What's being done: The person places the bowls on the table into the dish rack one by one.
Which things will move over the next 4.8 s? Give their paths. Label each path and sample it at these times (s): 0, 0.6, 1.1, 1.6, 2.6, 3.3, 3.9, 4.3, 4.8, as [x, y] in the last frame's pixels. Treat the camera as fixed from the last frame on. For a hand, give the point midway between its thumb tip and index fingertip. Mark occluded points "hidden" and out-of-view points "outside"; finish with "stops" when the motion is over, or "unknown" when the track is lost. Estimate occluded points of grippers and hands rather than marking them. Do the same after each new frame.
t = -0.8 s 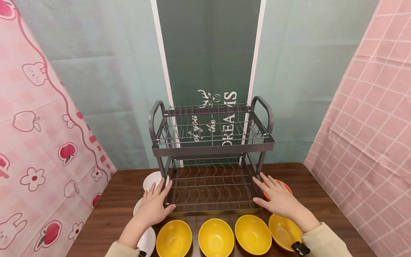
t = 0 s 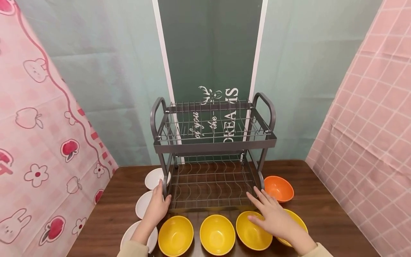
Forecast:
yellow plastic bowl: [253, 231] [253, 231] [253, 231] [253, 231] [255, 231] [257, 232] [249, 223] [238, 216] [231, 214]
left hand: [167, 190] [168, 189] [169, 189] [169, 190] [170, 190] [168, 190] [186, 196] [209, 211] [218, 216]
right hand: [252, 208] [248, 226] [247, 238] [250, 252] [254, 256] outside [248, 249] [236, 241] [231, 240]

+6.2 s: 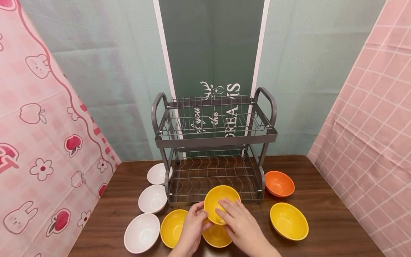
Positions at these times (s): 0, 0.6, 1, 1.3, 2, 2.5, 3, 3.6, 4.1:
yellow plastic bowl: [222, 203] [219, 203] [219, 204] [217, 203] [214, 197] [210, 188] [205, 177] [195, 164] [193, 160]
left hand: [212, 210] [211, 210] [211, 211] [209, 210] [206, 203] [201, 194] [184, 186] [170, 175] [170, 175]
right hand: [223, 222] [230, 210] [229, 207] [227, 205] [222, 199] [217, 192] [210, 180] [198, 166] [196, 162]

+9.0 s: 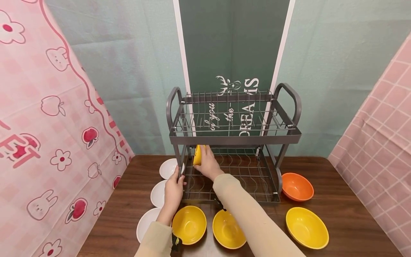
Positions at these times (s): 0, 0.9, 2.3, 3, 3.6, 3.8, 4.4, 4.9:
right hand: [201, 156] [207, 160] [215, 222] [223, 248] [229, 254] [231, 254] stops

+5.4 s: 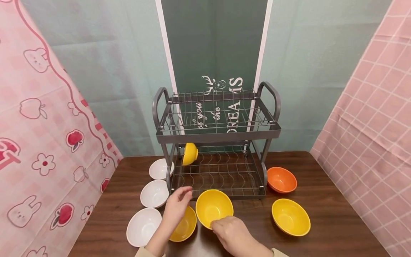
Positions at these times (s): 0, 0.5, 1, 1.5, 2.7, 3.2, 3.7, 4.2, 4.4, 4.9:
yellow plastic bowl: [215, 208] [213, 207] [212, 208] [205, 202] [211, 194] [210, 190] [209, 183] [212, 179] [212, 176] [211, 165]
left hand: [195, 193] [201, 201] [200, 204] [195, 202] [203, 201] [201, 196] [180, 182] [170, 176] stops
right hand: [216, 235] [215, 232] [213, 232] [211, 214] [216, 199] [215, 194] [214, 187] [217, 181] [216, 178] [214, 166]

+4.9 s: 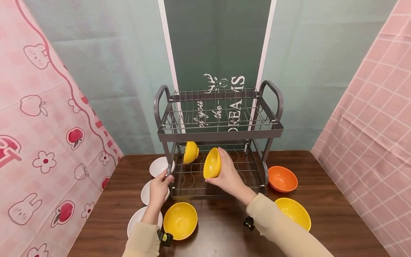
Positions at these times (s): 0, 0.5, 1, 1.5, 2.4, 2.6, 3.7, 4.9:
yellow plastic bowl: [213, 163] [206, 157] [204, 156] [204, 153] [200, 152] stops
right hand: [216, 165] [209, 157] [206, 155] [206, 154] [200, 152] stops

